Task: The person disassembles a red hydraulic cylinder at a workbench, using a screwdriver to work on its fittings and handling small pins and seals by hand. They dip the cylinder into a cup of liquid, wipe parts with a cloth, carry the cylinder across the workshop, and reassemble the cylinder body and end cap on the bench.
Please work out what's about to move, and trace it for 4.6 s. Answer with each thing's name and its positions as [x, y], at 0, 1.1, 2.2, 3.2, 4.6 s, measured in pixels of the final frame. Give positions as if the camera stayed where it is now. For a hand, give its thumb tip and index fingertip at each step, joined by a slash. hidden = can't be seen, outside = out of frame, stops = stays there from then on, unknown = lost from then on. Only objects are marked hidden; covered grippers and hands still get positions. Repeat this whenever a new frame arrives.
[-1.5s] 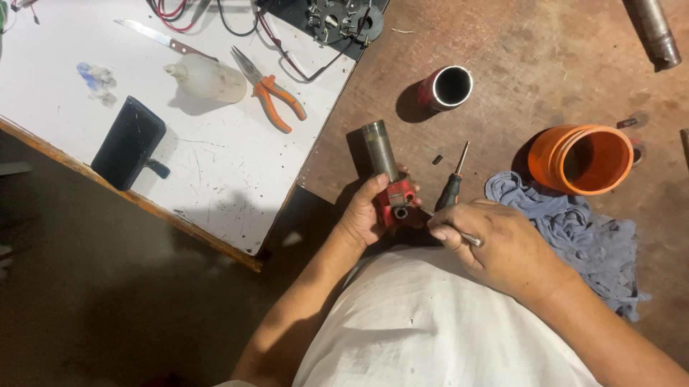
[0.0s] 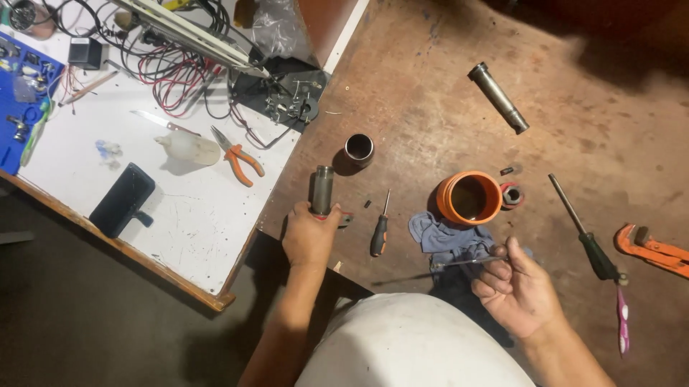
thin metal rod: [472, 261] [472, 263] [469, 268] [474, 281] [446, 250]
left hand: [338, 207]/[312, 209] [481, 273]/[484, 271] [461, 271]/[453, 278] [453, 244]/[447, 248] [399, 205]/[400, 213]
right hand: [510, 240]/[502, 255] [454, 262]/[464, 287] [471, 274]/[466, 269] [487, 269]/[487, 265] [443, 252]/[439, 254]

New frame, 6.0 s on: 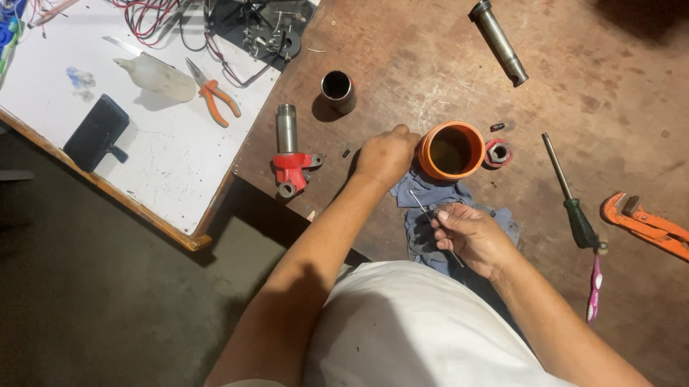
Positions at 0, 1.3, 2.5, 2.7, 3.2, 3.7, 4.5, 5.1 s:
thin metal rod: [436, 228] [409, 221] hidden hidden hidden hidden hidden hidden
left hand: [410, 147]/[411, 150] [395, 136]/[397, 141] [371, 175]/[375, 169] [366, 182]/[368, 174] [349, 171]/[348, 166] [328, 159]/[331, 153] [337, 164]/[335, 157] [336, 165]/[338, 160]
right hand: [438, 214]/[437, 217] [407, 197]/[407, 199] [378, 178]/[378, 183] [373, 179]/[374, 184] [354, 170]/[352, 170] [345, 157]/[346, 153] [344, 172]/[347, 166] [346, 171]/[349, 163]

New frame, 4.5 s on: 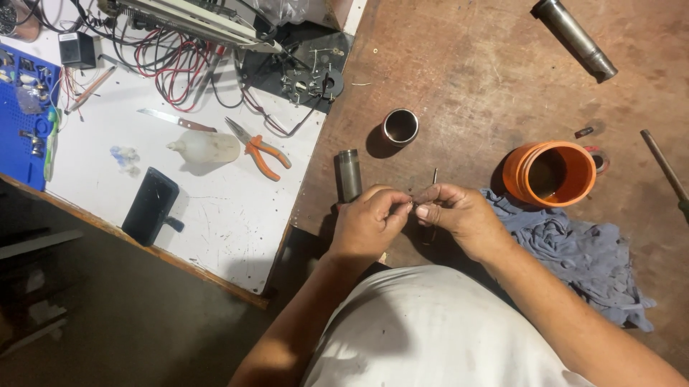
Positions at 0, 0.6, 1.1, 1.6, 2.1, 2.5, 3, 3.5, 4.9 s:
small black pin: [416, 204] [416, 205] [417, 204] [419, 202] [419, 208] [422, 208] [431, 205] hidden [522, 96]
left hand: [409, 206]/[405, 199] [409, 208]/[410, 202] [412, 206]/[412, 204] [412, 208]/[410, 202] [412, 211]/[412, 203] [414, 213]/[415, 205] [424, 206]/[426, 199] [468, 193]/[464, 191] [490, 147]/[485, 130]
right hand: [416, 211]/[416, 202] [418, 210]/[419, 200] [418, 215]/[420, 200] [422, 210]/[420, 199] [419, 209]/[412, 210] [425, 212]/[421, 211] [431, 210]/[427, 210] [486, 216]/[490, 210] [578, 100]/[585, 80]

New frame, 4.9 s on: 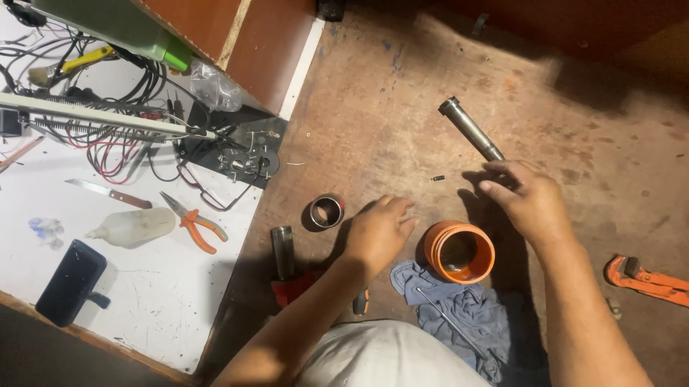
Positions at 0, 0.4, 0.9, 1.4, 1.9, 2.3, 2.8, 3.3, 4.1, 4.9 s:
red hydraulic cylinder body with steel tube: [286, 269] [286, 269] [286, 275] [288, 364] outside outside outside outside outside outside
left hand: [415, 221]/[411, 203] [373, 282]/[364, 280] [312, 267]/[265, 256] [282, 330]/[283, 329] outside outside outside outside outside outside
right hand: [482, 185]/[486, 167] [488, 318]/[487, 302] [469, 329]/[467, 308] [478, 343]/[468, 318] outside/[384, 364] outside [453, 381]/[440, 356] [452, 361]/[438, 343] [457, 352]/[444, 335] [457, 355]/[442, 342]

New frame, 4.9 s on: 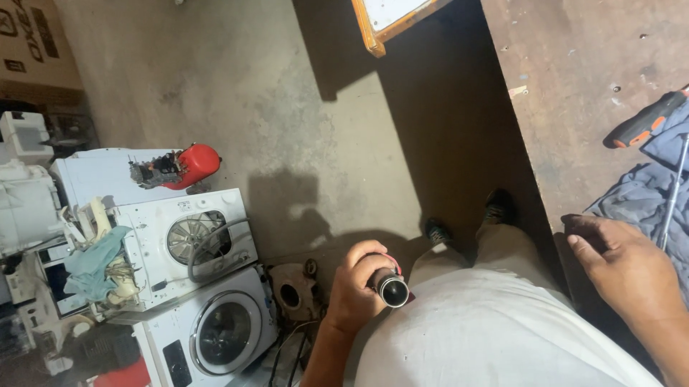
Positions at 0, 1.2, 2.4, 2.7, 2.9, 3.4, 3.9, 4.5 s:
red hydraulic cylinder body with steel tube: [391, 287] [390, 221] [481, 212] [460, 203] [434, 201] [379, 204] [358, 200] [347, 198]
orange plastic cup: outside outside [645, 171] [533, 195] [456, 201] [382, 189] [331, 198] [308, 202]
left hand: [390, 277]/[394, 276] [402, 227]/[397, 214] [473, 220]/[481, 201] [448, 223]/[457, 201] [426, 221]/[440, 202] [377, 226]/[385, 216] [350, 221]/[364, 205] [342, 216]/[354, 206]
right hand: [577, 241]/[570, 223] [593, 244]/[594, 223] [590, 205]/outside [514, 247]/[554, 149] [469, 236]/[446, 160] [428, 218]/[356, 154] [379, 215]/[302, 163] [362, 216]/[278, 174]

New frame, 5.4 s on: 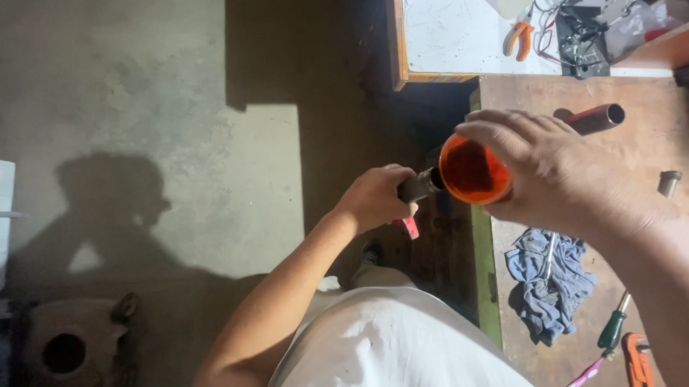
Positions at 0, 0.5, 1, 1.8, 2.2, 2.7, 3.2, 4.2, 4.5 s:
red hydraulic cylinder body with steel tube: [416, 189] [408, 155] [399, 122] [369, 181] [282, 187] [32, 274] outside [176, 91] [237, 143]
orange plastic cup: [476, 167] [599, 179] hidden hidden hidden hidden hidden hidden [587, 172]
left hand: [408, 207]/[414, 200] [421, 163]/[420, 152] [416, 130]/[398, 119] [350, 138]/[360, 150] [221, 177]/[238, 182] [72, 245]/[51, 239] outside [170, 81]/[158, 65] [258, 157]/[248, 135]
right hand: [494, 204]/[465, 128] [573, 181]/[599, 166] [563, 169]/[541, 151] [390, 157]/[376, 168] [316, 118]/[291, 134] outside outside [211, 77]/[199, 90] [297, 134]/[297, 132]

